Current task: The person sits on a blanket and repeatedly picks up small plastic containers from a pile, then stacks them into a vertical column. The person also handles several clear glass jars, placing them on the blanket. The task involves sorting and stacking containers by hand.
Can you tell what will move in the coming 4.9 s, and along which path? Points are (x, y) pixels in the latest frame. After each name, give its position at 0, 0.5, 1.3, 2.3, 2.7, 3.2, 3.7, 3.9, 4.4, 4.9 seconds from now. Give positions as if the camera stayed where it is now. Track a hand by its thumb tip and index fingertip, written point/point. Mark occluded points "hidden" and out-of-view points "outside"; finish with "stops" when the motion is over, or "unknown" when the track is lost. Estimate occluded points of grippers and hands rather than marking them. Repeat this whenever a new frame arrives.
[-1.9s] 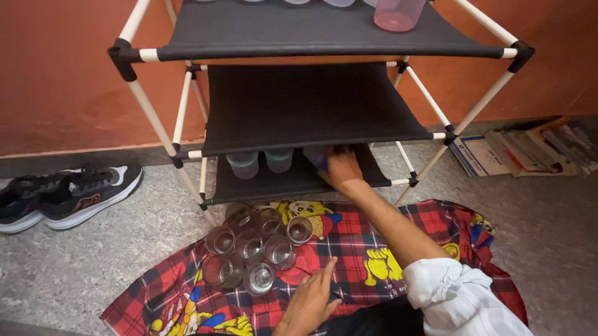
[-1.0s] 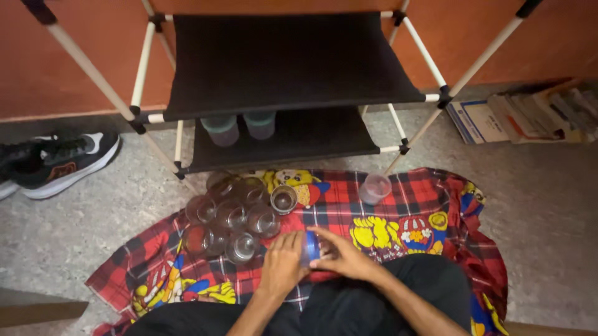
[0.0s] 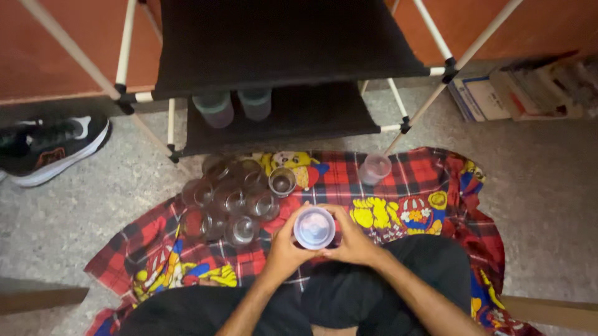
clear plastic container (blue-lidded): (314, 229) (389, 192) (402, 171) stops
blue plastic lid: (314, 231) (379, 197) (396, 178) hidden hidden hidden hidden hidden hidden hidden
clear plastic container (teal-lidded): (256, 105) (256, 105) (256, 105) (262, 110) (303, 220) (297, 231) (316, 244) (344, 226) (402, 204) (388, 193)
teal plastic lid: (255, 95) (255, 95) (255, 95) (273, 111) (314, 218) (331, 243) (315, 247) (340, 231) (395, 210) (384, 198)
left hand: (326, 252)/(308, 206) (324, 254)/(308, 210) (326, 258)/(324, 219) (311, 238)/(294, 197) (316, 246)/(294, 197) (317, 254)/(305, 217) (333, 266)/(317, 224) (332, 278)/(304, 211) (323, 267)/(311, 219) (322, 265)/(314, 222)
right hand: (320, 254)/(322, 210) (381, 217)/(390, 179) (393, 189)/(406, 172) (268, 132)/(277, 110) (308, 224)/(325, 199) (331, 268)/(334, 228) (321, 267)/(325, 222) (339, 252)/(349, 212) (397, 223)/(407, 195) (384, 212)/(404, 190)

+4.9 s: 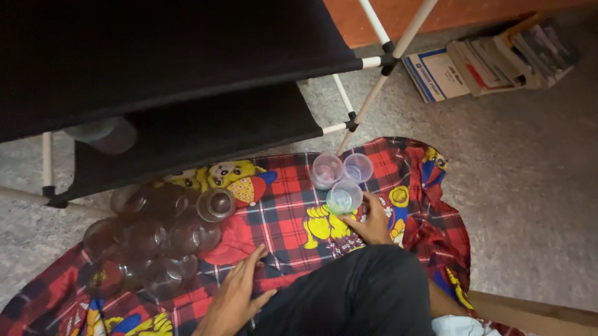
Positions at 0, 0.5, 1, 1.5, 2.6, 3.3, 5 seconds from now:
clear plastic container (teal-lidded): (110, 136) (110, 136) (110, 136) (137, 150) (249, 273) (393, 192) (374, 201)
teal plastic lid: (94, 129) (94, 129) (94, 129) (152, 150) (247, 285) (384, 201) hidden
left hand: (274, 294)/(261, 246) (272, 293)/(261, 249) (267, 288)/(257, 245) (237, 256)/(201, 231) (266, 305)/(248, 247) (278, 296)/(259, 248) (275, 289)/(260, 241)
right hand: (342, 217)/(361, 191) (393, 191)/(394, 189) (162, 180)/(145, 134) (155, 177)/(167, 123) (262, 302)/(259, 256) (378, 220)/(405, 182) outside

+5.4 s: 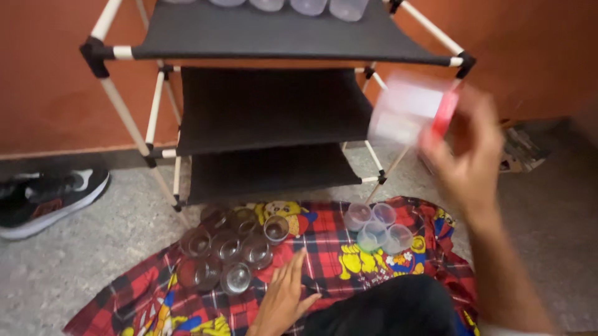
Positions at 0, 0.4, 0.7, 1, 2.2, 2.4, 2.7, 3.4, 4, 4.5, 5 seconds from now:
clear plastic container (red-lidded): (408, 112) (314, 280) (311, 282) (304, 285) (321, 263) (345, 240) (354, 232) (351, 226) stops
red plastic lid: (445, 114) (322, 272) (318, 274) (316, 283) (317, 270) (339, 245) (349, 238) (347, 232) stops
clear plastic container (teal-lidded): (348, 9) hidden hidden hidden hidden hidden hidden hidden hidden hidden (426, 122)
left hand: (321, 298)/(301, 248) (320, 313)/(307, 256) (312, 308)/(299, 258) (304, 313)/(305, 278) (322, 300)/(296, 247) (321, 300)/(290, 243) (320, 304)/(290, 244) (323, 304)/(294, 244) (315, 287)/(301, 246) (309, 285)/(293, 247) (313, 284)/(293, 243)
right hand: (416, 144)/(442, 108) (313, 279)/(334, 265) (306, 285)/(323, 266) (311, 310)/(309, 269) (313, 296)/(314, 255) (327, 262)/(340, 243) (336, 245)/(361, 240) (328, 253)/(337, 243) (367, 148)/(374, 144) unknown

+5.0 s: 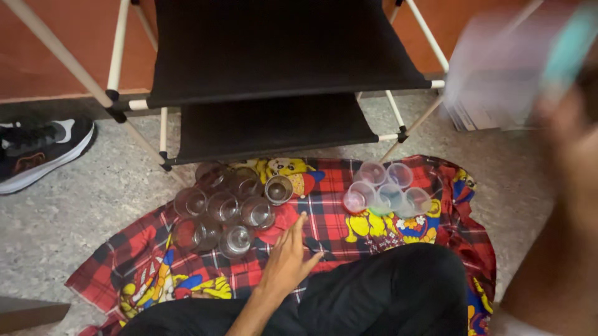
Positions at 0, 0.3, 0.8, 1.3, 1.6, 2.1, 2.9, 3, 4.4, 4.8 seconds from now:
clear plastic container (teal-lidded): (500, 70) (320, 258) (297, 246) (308, 244) (311, 241) (427, 162) (406, 165) (404, 164) stops
teal plastic lid: (570, 51) (330, 243) (330, 245) (310, 246) (314, 243) (420, 168) (404, 173) (402, 172) (394, 172) (394, 172)
left hand: (321, 255)/(301, 212) (334, 283)/(311, 224) (315, 265)/(299, 221) (331, 267)/(305, 217) (332, 264)/(306, 217) (331, 268)/(308, 216) (332, 273)/(311, 218) (332, 273)/(311, 218) (327, 264)/(312, 226) (324, 266)/(310, 228)
right hand: (514, 102)/(577, 51) (319, 253)/(344, 233) (333, 263)/(322, 227) (313, 270)/(315, 224) (315, 262)/(315, 223) (407, 181)/(426, 160) (394, 185)/(407, 167) (394, 185)/(408, 167) (453, 129)/(473, 115) unknown

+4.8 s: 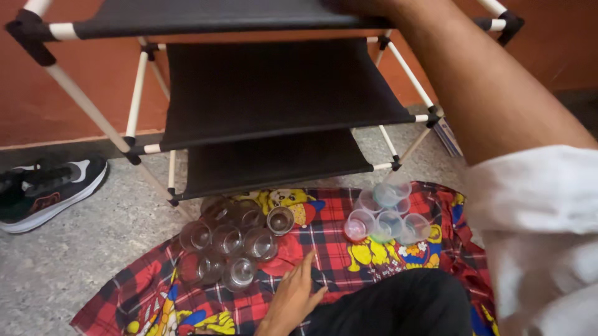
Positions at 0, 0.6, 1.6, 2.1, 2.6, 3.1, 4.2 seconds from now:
clear plastic container (blue-lidded): hidden hidden (310, 278) (301, 272) (305, 268) (308, 280) (347, 240)
blue plastic lid: hidden hidden (319, 272) (309, 266) (313, 263) (322, 280) (339, 245)
left hand: (324, 290)/(309, 251) (322, 287)/(307, 247) (314, 297)/(306, 259) (311, 292)/(300, 252) (310, 290)/(301, 249) (313, 306)/(306, 266) (331, 289)/(296, 233)

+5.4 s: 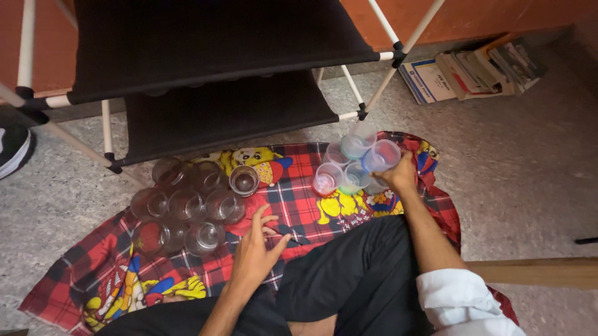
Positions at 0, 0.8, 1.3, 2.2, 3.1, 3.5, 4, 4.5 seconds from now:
clear plastic container (teal-lidded): hidden hidden hidden (282, 240) (280, 255) (281, 235) (281, 229) (310, 199)
teal plastic lid: hidden hidden hidden (293, 234) (310, 221) (281, 239) (282, 233) (305, 203)
left hand: (288, 238)/(266, 204) (285, 233)/(262, 200) (282, 232)/(257, 199) (284, 260)/(277, 224) (285, 288)/(288, 248) (301, 261)/(279, 205) (299, 252)/(277, 211) (293, 239)/(260, 199)

